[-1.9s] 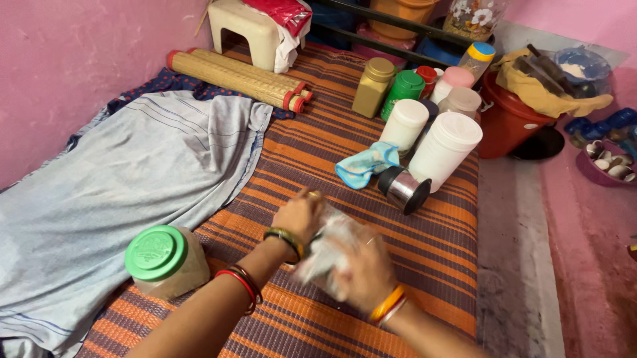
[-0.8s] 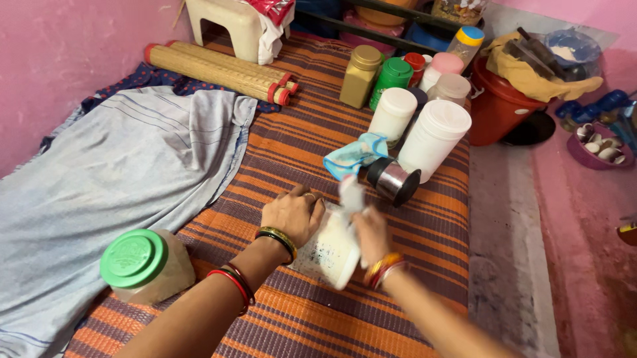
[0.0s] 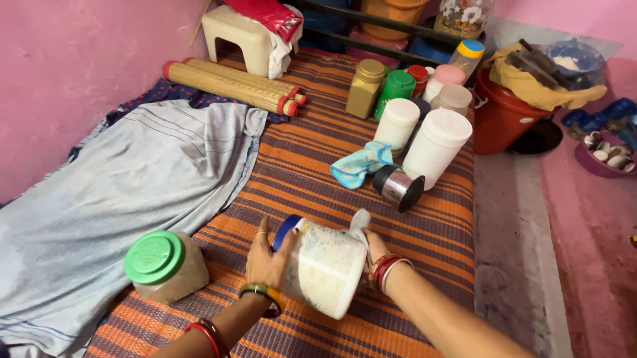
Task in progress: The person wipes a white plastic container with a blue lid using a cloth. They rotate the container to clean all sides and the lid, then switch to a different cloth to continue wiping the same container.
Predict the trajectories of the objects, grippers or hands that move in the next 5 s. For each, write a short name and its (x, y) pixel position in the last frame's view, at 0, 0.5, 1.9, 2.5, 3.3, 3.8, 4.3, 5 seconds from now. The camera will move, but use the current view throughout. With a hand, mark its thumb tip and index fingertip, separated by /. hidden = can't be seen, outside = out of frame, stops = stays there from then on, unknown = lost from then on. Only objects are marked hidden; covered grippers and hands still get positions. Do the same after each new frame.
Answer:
white plastic container with blue lid: (320, 266) (307, 257) (313, 250) stops
white cloth with red stripe: (359, 225) (309, 285) (367, 238) (370, 239) (371, 289) (365, 289) (359, 272) (364, 298)
left hand: (299, 227)/(264, 211) (300, 211)/(283, 213) (282, 209)/(281, 215) (280, 206)/(279, 209) stops
right hand: (355, 224)/(338, 230) (321, 301)/(311, 274) (359, 218)/(350, 222) (357, 223)/(352, 233) (351, 275)/(353, 284) (353, 262)/(358, 267) (350, 238)/(348, 249) (351, 270)/(353, 279)

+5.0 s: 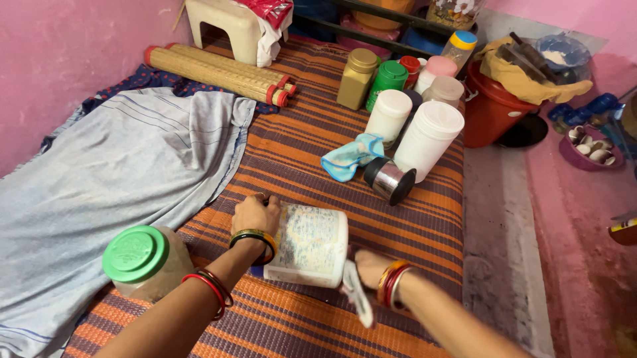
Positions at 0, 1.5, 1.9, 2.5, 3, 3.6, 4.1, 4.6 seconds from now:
white cloth with red stripe: (356, 291) (363, 279) (360, 293) (363, 269) (355, 270) (358, 235) (346, 269) (330, 203)
right hand: (344, 264)/(346, 272) (348, 249)/(350, 256) (343, 260)/(350, 262) (350, 233)/(349, 243) (349, 238)/(346, 239) (352, 216)/(343, 221) (347, 258)/(345, 249) (336, 200)/(331, 203)

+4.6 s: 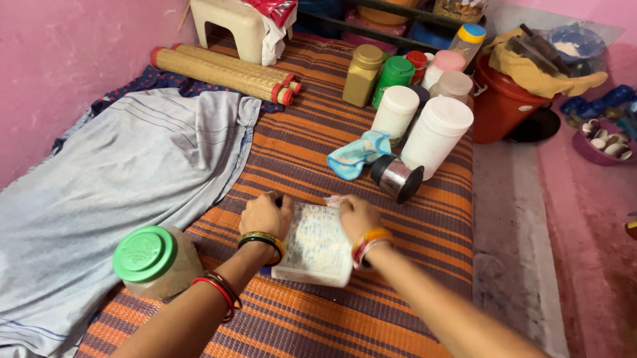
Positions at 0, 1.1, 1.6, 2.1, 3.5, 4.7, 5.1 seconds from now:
white plastic container with blue lid: (312, 244) (311, 244) (357, 252) (348, 249) (334, 246) (347, 241) (337, 245)
white cloth with red stripe: (335, 203) (342, 207) (377, 186) (346, 245) (328, 199) (331, 242) (346, 225)
left hand: (287, 199)/(285, 204) (269, 208)/(291, 236) (360, 205)/(345, 197) (341, 229)/(334, 205) (309, 198)/(325, 201) (317, 210)/(325, 199) (317, 204)/(328, 197)
right hand: (341, 200)/(336, 203) (339, 222)/(343, 201) (374, 194)/(371, 187) (343, 248)/(343, 211) (322, 209)/(321, 184) (317, 234)/(323, 196) (336, 221)/(332, 188)

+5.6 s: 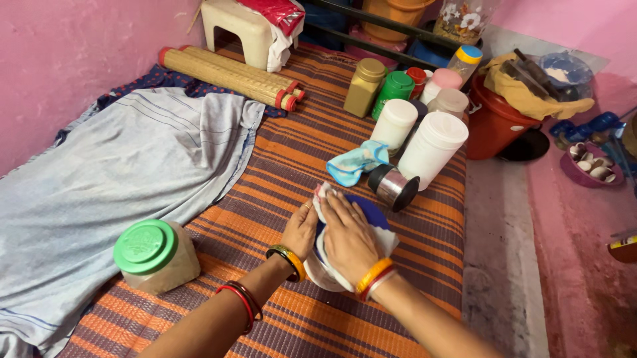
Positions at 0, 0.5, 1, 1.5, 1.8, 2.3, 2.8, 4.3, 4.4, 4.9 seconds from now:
white plastic container with blue lid: (343, 241) (339, 241) (344, 243) (341, 248) (345, 251) (342, 251) (350, 244) (358, 247) (350, 251) (350, 253)
white cloth with red stripe: (336, 239) (351, 211) (333, 242) (331, 224) (337, 235) (333, 231) (367, 196) (384, 227) (363, 236) (368, 228)
left hand: (319, 201)/(328, 192) (319, 202)/(333, 196) (321, 218)/(332, 221) (315, 214)/(331, 219) (326, 214)/(337, 217) (312, 200)/(331, 205) (343, 207)/(350, 200) (343, 207)/(351, 202) (342, 203)/(345, 200) (345, 199)/(347, 211)
right hand: (330, 228)/(325, 200) (353, 210)/(345, 189) (326, 259)/(313, 248) (325, 227)/(310, 216) (319, 249)/(317, 215) (310, 231)/(309, 216) (358, 195)/(359, 182) (382, 212)/(392, 195) (363, 242)/(372, 216) (366, 214)/(370, 201)

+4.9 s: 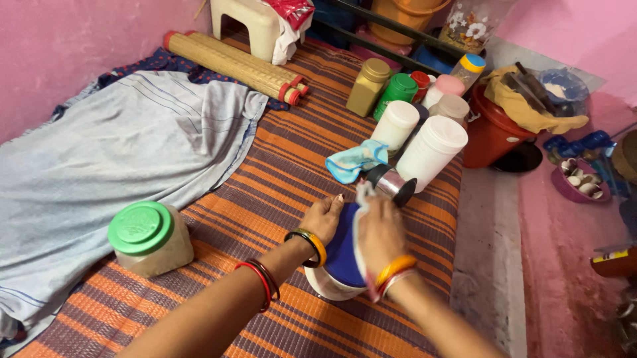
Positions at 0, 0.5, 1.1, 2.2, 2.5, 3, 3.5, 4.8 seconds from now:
white plastic container with blue lid: (343, 251) (360, 253) (350, 250) (343, 251) (347, 250) (342, 251) (344, 248) (359, 244)
white cloth with red stripe: (363, 227) (375, 227) (372, 232) (361, 243) (352, 245) (354, 245) (363, 243) (344, 250)
left hand: (342, 196)/(343, 209) (345, 219)/(338, 213) (348, 200)/(352, 204) (344, 195)/(342, 211) (342, 188)/(347, 206) (336, 186)/(345, 205) (338, 184)/(348, 195) (343, 189)/(350, 194)
right hand: (362, 212)/(367, 200) (370, 198)/(375, 192) (373, 203)/(383, 196) (362, 218)/(369, 200) (347, 226)/(353, 202) (353, 227)/(357, 204) (363, 220)/(375, 206) (339, 239)/(351, 211)

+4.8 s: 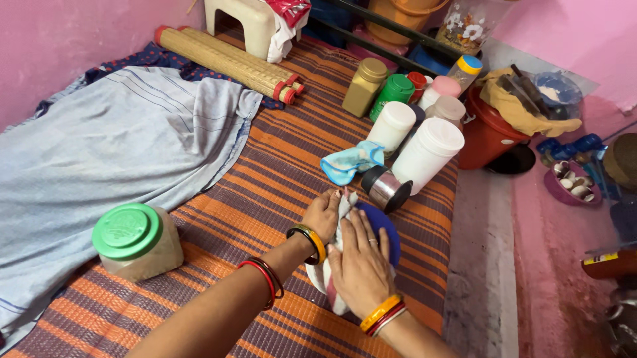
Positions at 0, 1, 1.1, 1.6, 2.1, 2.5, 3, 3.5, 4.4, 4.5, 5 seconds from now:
white cloth with red stripe: (338, 254) (351, 241) (345, 253) (326, 243) (365, 242) (381, 248) (373, 247) (379, 261) (373, 260) (373, 252) (382, 248)
left hand: (337, 191)/(345, 196) (336, 193)/(345, 198) (332, 191)/(340, 194) (302, 179)/(343, 195) (345, 195)/(344, 195) (349, 204)/(349, 202) (368, 228)/(354, 196) (354, 222)/(355, 195) (366, 219)/(349, 206) (364, 225)/(349, 210) (346, 221)/(335, 208)
right hand: (333, 243)/(345, 214) (347, 221)/(360, 197) (337, 246)/(346, 215) (315, 251)/(318, 224) (355, 211)/(379, 187) (386, 227)/(395, 207) (378, 234)/(385, 214) (395, 234)/(396, 238) (378, 241)/(387, 230) (373, 221)/(375, 212) (395, 226)/(399, 223)

